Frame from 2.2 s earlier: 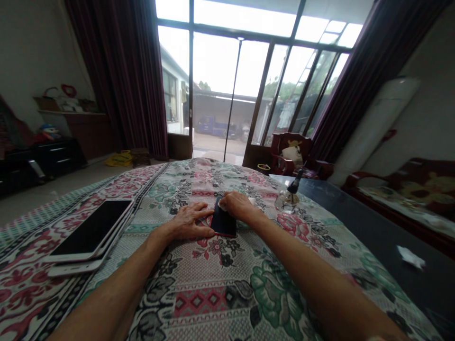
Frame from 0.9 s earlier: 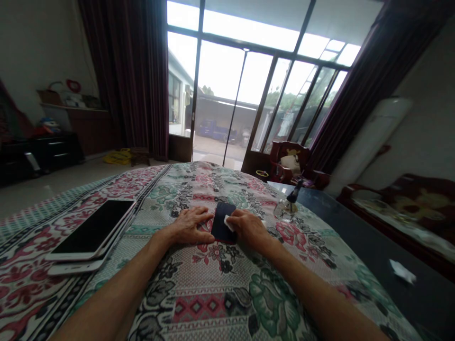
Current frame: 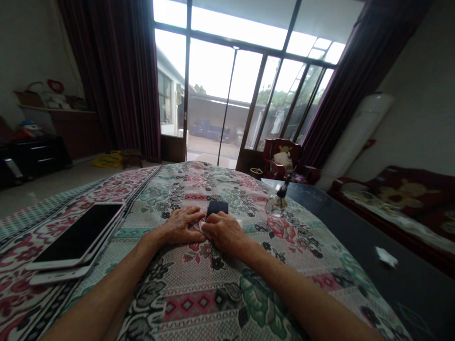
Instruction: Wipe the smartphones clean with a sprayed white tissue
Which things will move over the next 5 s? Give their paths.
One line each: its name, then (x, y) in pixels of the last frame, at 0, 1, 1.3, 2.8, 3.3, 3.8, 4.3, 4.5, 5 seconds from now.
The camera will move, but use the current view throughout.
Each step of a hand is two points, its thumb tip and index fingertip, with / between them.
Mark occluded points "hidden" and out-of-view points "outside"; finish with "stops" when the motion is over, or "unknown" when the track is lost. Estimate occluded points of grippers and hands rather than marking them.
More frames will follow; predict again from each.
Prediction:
folded white tissue: (203, 227) (209, 228) (202, 228) hidden (203, 231) (222, 230) (215, 223) (223, 215) (212, 217)

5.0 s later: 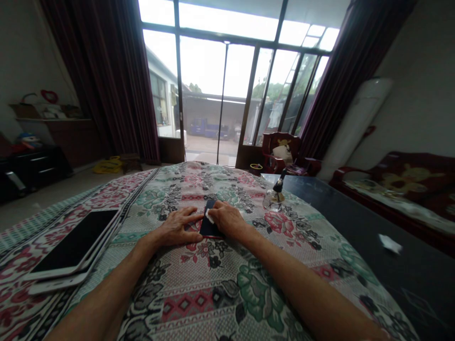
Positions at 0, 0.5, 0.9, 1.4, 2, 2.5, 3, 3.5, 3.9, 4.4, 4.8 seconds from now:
folded white tissue: (209, 216) (209, 203) (204, 220) (203, 230) (206, 231) (221, 211) (211, 201) (206, 219) (207, 229) (208, 207) (208, 201)
right hand: (213, 216)/(212, 220) (210, 203)/(210, 207) (206, 219)/(207, 221) (205, 230)/(206, 232) (210, 228)/(207, 231) (224, 209)/(222, 213) (214, 200)/(212, 204) (207, 219)/(208, 222) (208, 230)/(208, 232) (211, 206)/(211, 210) (211, 199)/(210, 203)

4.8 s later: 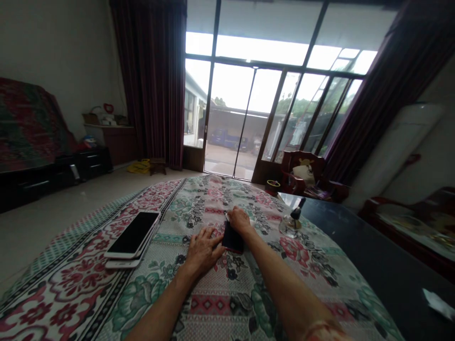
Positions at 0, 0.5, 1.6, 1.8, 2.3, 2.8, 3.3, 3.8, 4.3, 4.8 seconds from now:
folded white tissue: (227, 216) (226, 228) (234, 223) (236, 219) (238, 221) (234, 235) (229, 240) (238, 236) (237, 237) (231, 238)
left hand: (224, 247)/(224, 237) (223, 248)/(221, 235) (223, 247)/(224, 238) (223, 247)/(224, 238) (221, 247)/(223, 238) (222, 247)/(224, 238) (222, 247)/(223, 238) (222, 247)/(224, 236) (222, 251)/(226, 243) (217, 254)/(221, 241)
right hand: (231, 215)/(229, 219) (229, 226)/(227, 230) (237, 223)/(235, 227) (240, 219)/(237, 222) (240, 220)/(238, 224) (237, 235)/(235, 238) (233, 243)/(230, 244) (242, 237)/(238, 240) (241, 238)/(238, 240) (234, 239)/(231, 240)

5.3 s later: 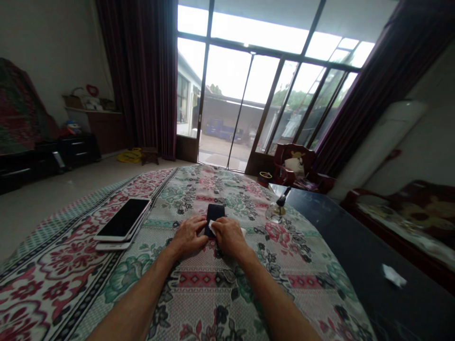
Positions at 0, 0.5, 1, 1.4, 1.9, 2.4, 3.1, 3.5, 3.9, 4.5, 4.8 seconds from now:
folded white tissue: (212, 226) (212, 219) (211, 208) (209, 213) (209, 226) (210, 227) (210, 234) (217, 233) (211, 234) (219, 232) (214, 233)
right hand: (215, 229)/(212, 231) (215, 220)/(211, 223) (214, 210)/(211, 211) (214, 218)/(208, 218) (215, 231)/(209, 230) (212, 234)/(209, 231) (215, 236)/(209, 239) (223, 233)/(215, 235) (216, 236)/(212, 239) (224, 235)/(220, 238) (219, 235)/(214, 238)

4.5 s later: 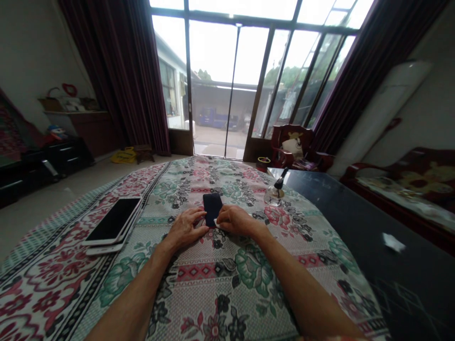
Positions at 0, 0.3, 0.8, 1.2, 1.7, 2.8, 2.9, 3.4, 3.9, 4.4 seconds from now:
dark smartphone: (213, 209) (213, 207) (214, 207) (213, 207) (207, 207) (202, 212) stops
folded white tissue: (216, 223) (211, 224) (225, 217) (225, 216) (220, 214) (221, 208) (218, 208) (217, 212) (215, 216) (217, 210)
left hand: (207, 227)/(208, 214) (207, 227)/(208, 215) (211, 225)/(209, 214) (211, 224)/(210, 215) (208, 225)/(207, 225) (202, 225)/(207, 204) stops
right hand: (221, 225)/(217, 229) (216, 226)/(212, 229) (231, 218)/(224, 219) (230, 217)/(223, 218) (224, 214)/(217, 216) (225, 209)/(219, 208) (222, 211)/(218, 211) (220, 213)/(218, 214) (218, 218)/(217, 221) (220, 209)/(219, 213)

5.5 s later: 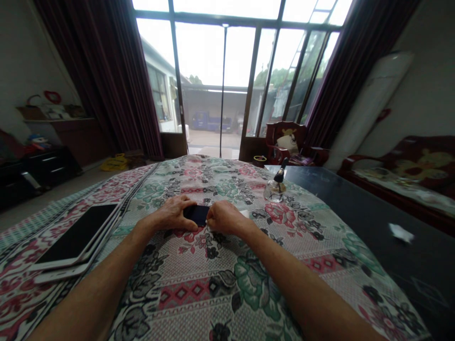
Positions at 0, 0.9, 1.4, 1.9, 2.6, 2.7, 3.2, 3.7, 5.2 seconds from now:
dark smartphone: (194, 214) (193, 215) (193, 213) (195, 215) (198, 214) (197, 214) (195, 212) (185, 207) (185, 211)
folded white tissue: (208, 220) (209, 213) (208, 213) (203, 211) (214, 204) (220, 203) (217, 200) (215, 202) (210, 202)
left hand: (197, 229)/(198, 208) (193, 228)/(197, 206) (186, 223)/(194, 207) (193, 226)/(199, 212) (196, 226)/(200, 207) (196, 226)/(200, 206) (179, 226)/(185, 203) (194, 214)/(182, 201) (165, 219)/(183, 193)
right hand: (212, 219)/(211, 223) (212, 214)/(212, 218) (210, 215)/(210, 220) (205, 208)/(206, 213) (214, 202)/(216, 208) (219, 199)/(220, 204) (217, 197)/(218, 201) (215, 200)/(216, 204) (211, 203)/(211, 207)

